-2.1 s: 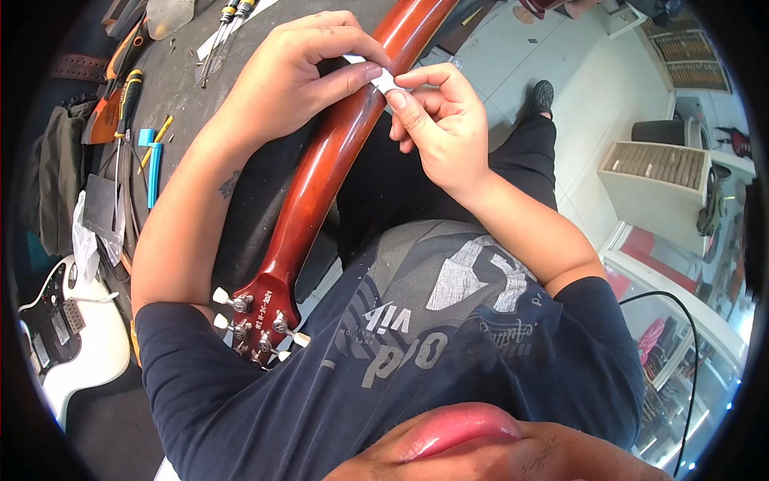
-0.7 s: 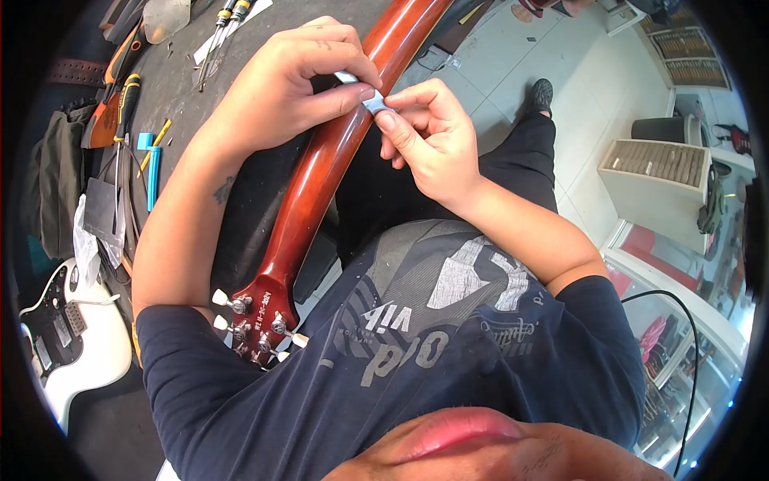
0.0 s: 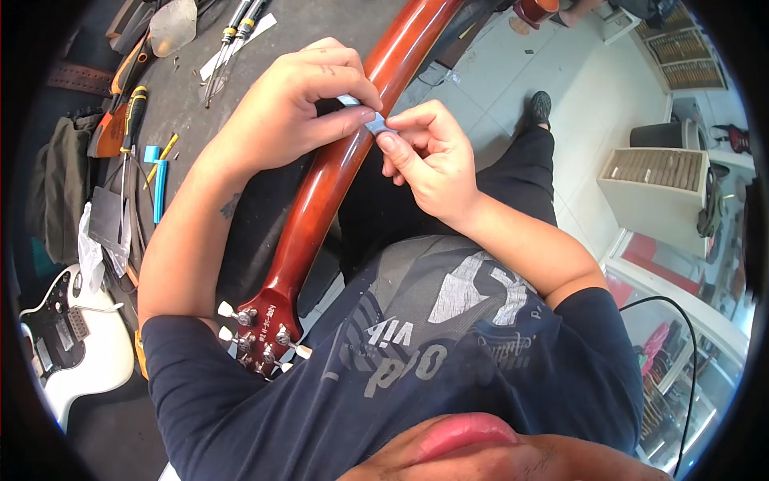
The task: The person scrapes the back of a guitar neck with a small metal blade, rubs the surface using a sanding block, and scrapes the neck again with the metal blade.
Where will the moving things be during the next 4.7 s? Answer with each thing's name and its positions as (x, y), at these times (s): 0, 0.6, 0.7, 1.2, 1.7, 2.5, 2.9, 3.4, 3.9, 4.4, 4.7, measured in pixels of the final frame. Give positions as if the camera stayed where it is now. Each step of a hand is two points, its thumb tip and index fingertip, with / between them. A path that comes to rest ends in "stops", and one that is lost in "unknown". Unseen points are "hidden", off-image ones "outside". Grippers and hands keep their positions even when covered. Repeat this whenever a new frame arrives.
small flat metal blade: (370, 118) (373, 119) (372, 122) (373, 119) (372, 120) (372, 123) (371, 126) (372, 123) (371, 124) (371, 125) (367, 134)
left hand: (357, 116)/(371, 106) (359, 114)/(373, 106) (360, 117)/(373, 107) (358, 118)/(374, 108) (358, 116)/(370, 109) (357, 119)/(370, 110) (355, 121)/(372, 113) (357, 117)/(372, 109) (356, 119)/(371, 112) (357, 123)/(371, 112) (353, 131)/(369, 119)

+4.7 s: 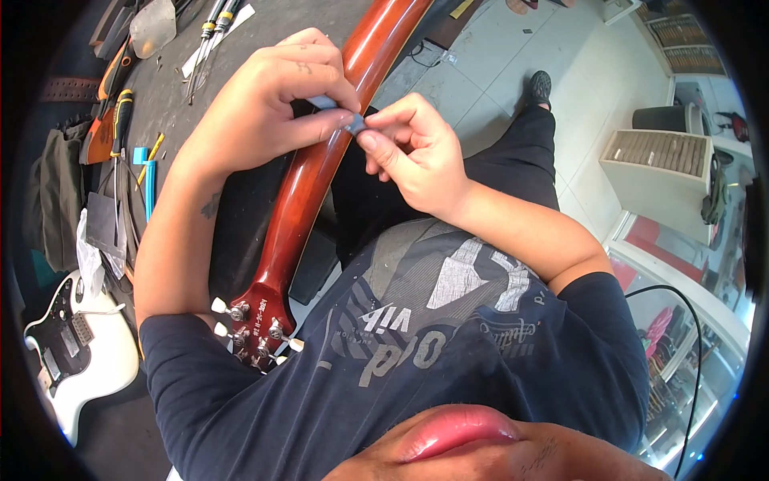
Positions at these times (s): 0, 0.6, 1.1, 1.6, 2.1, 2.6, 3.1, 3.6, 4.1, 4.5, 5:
right hand: (364, 138)/(370, 124) (367, 130)/(369, 106) (368, 130)/(367, 110) (368, 136)/(363, 114) (372, 129)/(367, 109) (370, 134)/(363, 115) (372, 130)/(371, 110) (372, 131)/(369, 112) (371, 131)/(366, 114) (374, 127)/(366, 110) (369, 125)/(366, 102)

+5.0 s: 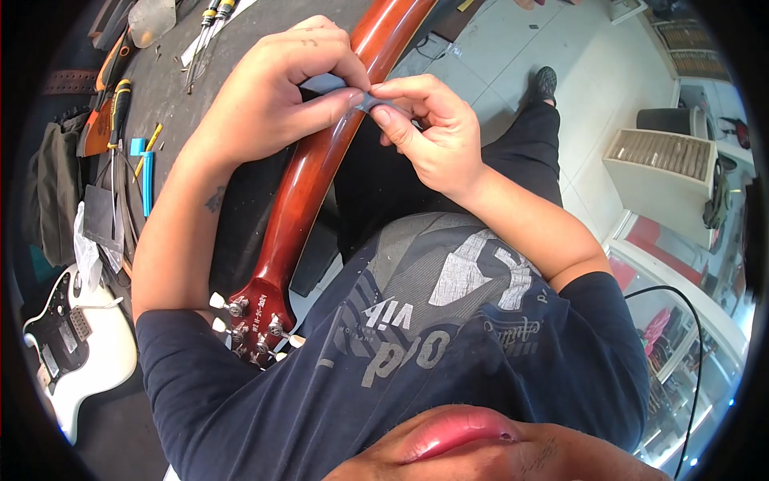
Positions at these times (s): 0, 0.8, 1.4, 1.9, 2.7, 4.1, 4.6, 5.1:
small flat metal blade: (364, 101) (364, 106) (367, 105) (361, 114) (366, 104) (357, 115) (369, 107) (372, 107)
left hand: (344, 96)/(354, 88) (343, 102)/(359, 91) (349, 96)/(366, 86) (343, 104)/(359, 95) (346, 99)/(365, 89) (343, 107)/(361, 95) (354, 102)/(371, 91) (355, 102)/(373, 92)
right hand: (375, 116)/(372, 92) (373, 121)/(372, 104) (374, 118)/(378, 99) (368, 132)/(371, 114) (371, 120)/(375, 103) (367, 128)/(369, 110) (376, 120)/(379, 101) (378, 120)/(384, 102)

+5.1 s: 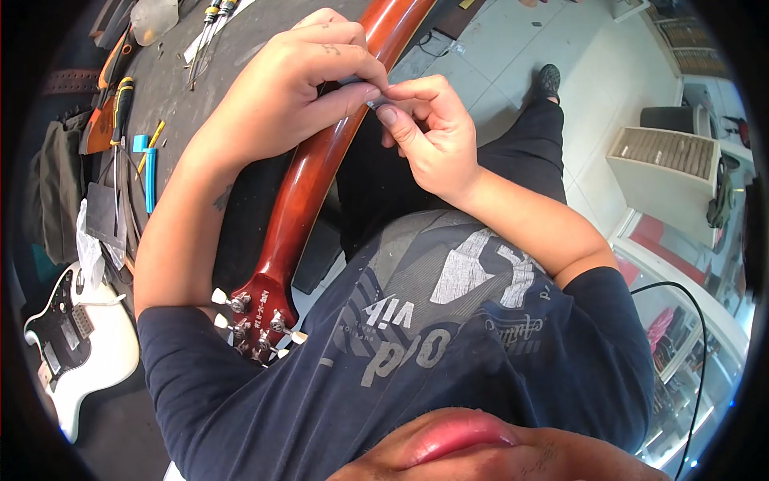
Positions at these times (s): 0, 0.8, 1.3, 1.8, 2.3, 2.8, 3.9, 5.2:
small flat metal blade: (375, 101) (373, 106) (373, 106) (372, 106) (368, 109) outside hidden outside
left hand: (358, 96)/(375, 86) (361, 99)/(378, 87) (362, 99)/(380, 89) (357, 99)/(373, 90) (351, 95)/(368, 85) outside outside outside

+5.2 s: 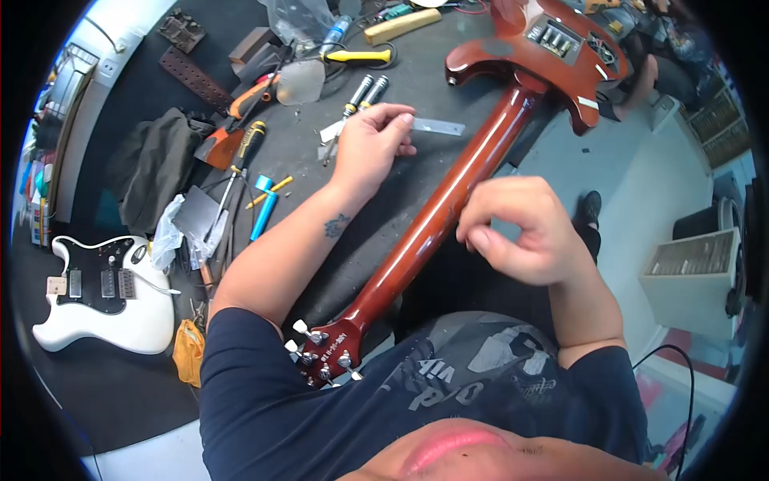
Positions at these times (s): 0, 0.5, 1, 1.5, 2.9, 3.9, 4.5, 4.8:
small flat metal blade: (435, 126) (437, 122) (436, 126) (469, 216) (460, 222) stops
left hand: (410, 117)/(416, 113) (406, 115)/(410, 113) (406, 115)/(411, 112) (457, 196)/(468, 191) (457, 210)/(472, 209) stops
right hand: (479, 235)/(471, 233) (436, 282)/(449, 222) (439, 261)/(446, 212) (491, 228)/(490, 206) (459, 230)/(463, 217) stops

